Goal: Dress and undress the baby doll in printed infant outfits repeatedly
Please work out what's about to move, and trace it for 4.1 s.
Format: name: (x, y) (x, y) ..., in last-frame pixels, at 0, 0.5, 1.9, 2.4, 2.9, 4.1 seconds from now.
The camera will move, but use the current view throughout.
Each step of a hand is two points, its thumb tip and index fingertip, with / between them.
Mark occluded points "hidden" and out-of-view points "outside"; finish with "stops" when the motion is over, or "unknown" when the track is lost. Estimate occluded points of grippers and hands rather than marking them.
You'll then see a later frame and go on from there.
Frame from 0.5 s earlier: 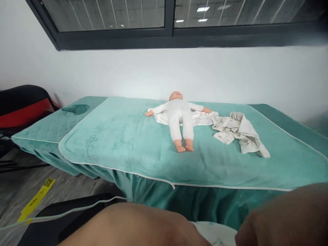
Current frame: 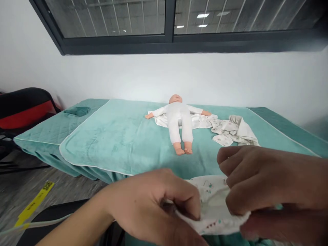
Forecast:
baby doll: (178, 113) (178, 113) (173, 110) (141, 108) (138, 109) (138, 109)
teal-printed baby pants: (211, 204) (172, 157) (156, 134) (156, 134) (156, 134) (187, 136)
teal-printed baby shirt: (199, 122) (199, 122) (199, 122) (199, 122) (199, 122) (183, 131)
left hand: outside/(180, 231) (166, 127)/(161, 137) (169, 109)/(171, 112) unknown

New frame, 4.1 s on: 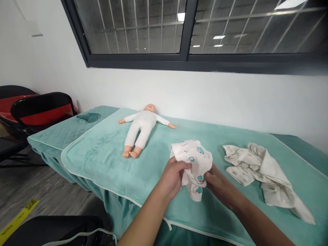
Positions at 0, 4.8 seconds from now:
left hand: (192, 165)/(194, 154) (188, 149)/(192, 149)

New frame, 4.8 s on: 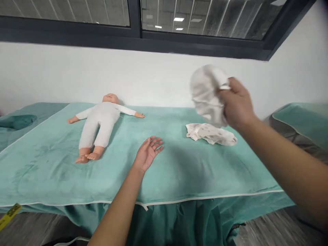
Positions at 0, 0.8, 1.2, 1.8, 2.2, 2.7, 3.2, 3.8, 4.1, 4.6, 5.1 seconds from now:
cream baby shirt with pale print: hidden (133, 147) (147, 171) (150, 164) (155, 175) (168, 150) (161, 175) (163, 152) (162, 146) (160, 148) (159, 140)
left hand: (152, 139)/(157, 138) (120, 144)/(124, 138) (151, 174)/(154, 174) (141, 171)/(147, 176) (154, 167)/(152, 162) (145, 146)/(145, 137) (157, 150)/(148, 153) (111, 136)/(117, 130) (113, 126)/(112, 126) (150, 141)/(154, 139) (147, 132)/(145, 121)

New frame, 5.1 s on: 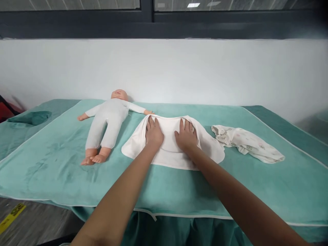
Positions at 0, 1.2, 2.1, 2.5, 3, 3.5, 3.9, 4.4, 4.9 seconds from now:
left hand: (157, 132)/(155, 119) (163, 127)/(157, 121) (148, 162)/(156, 155) (146, 162)/(151, 163) (144, 161)/(149, 161) (125, 141)/(127, 134) (127, 137)/(130, 134) (120, 135)/(123, 132) (122, 137)/(122, 132)
right hand: (177, 132)/(182, 120) (174, 129)/(180, 122) (189, 168)/(186, 155) (195, 161)/(192, 161) (220, 139)/(216, 135) (213, 136)/(213, 138) (220, 134)/(219, 130) (167, 144)/(163, 137) (150, 132)/(149, 124)

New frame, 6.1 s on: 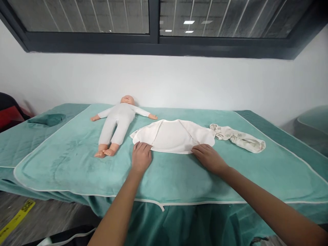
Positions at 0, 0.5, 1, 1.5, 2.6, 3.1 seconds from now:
baby doll: (122, 115) (122, 115) (121, 115) (135, 106) (181, 130) (185, 133)
cream baby shirt with pale print: (174, 137) (166, 140) (166, 140) (166, 140) (159, 147) (160, 139)
left hand: (147, 150)/(153, 148) (128, 142)/(131, 136) (124, 136)/(115, 131) (136, 130)/(129, 126) (151, 140)/(150, 136) (140, 123)/(140, 125)
right hand: (195, 155)/(190, 153) (171, 130)/(168, 129) (122, 102)/(125, 105) (137, 95)/(140, 99) (151, 132)/(151, 128) (155, 125)/(158, 126)

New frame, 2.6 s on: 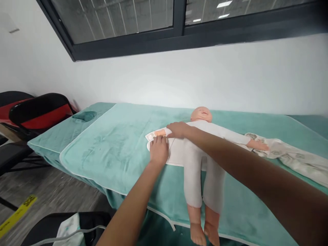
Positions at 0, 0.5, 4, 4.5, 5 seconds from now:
baby doll: (204, 137) (209, 140) (189, 138) stops
cream baby shirt with pale print: (175, 152) (177, 144) (214, 149) stops
left hand: (167, 144)/(166, 139) (156, 125)/(156, 127) unknown
right hand: (167, 135)/(168, 130) (172, 128)/(176, 129) (204, 134)/(200, 130) (205, 133)/(200, 131) (230, 127)/(233, 133)

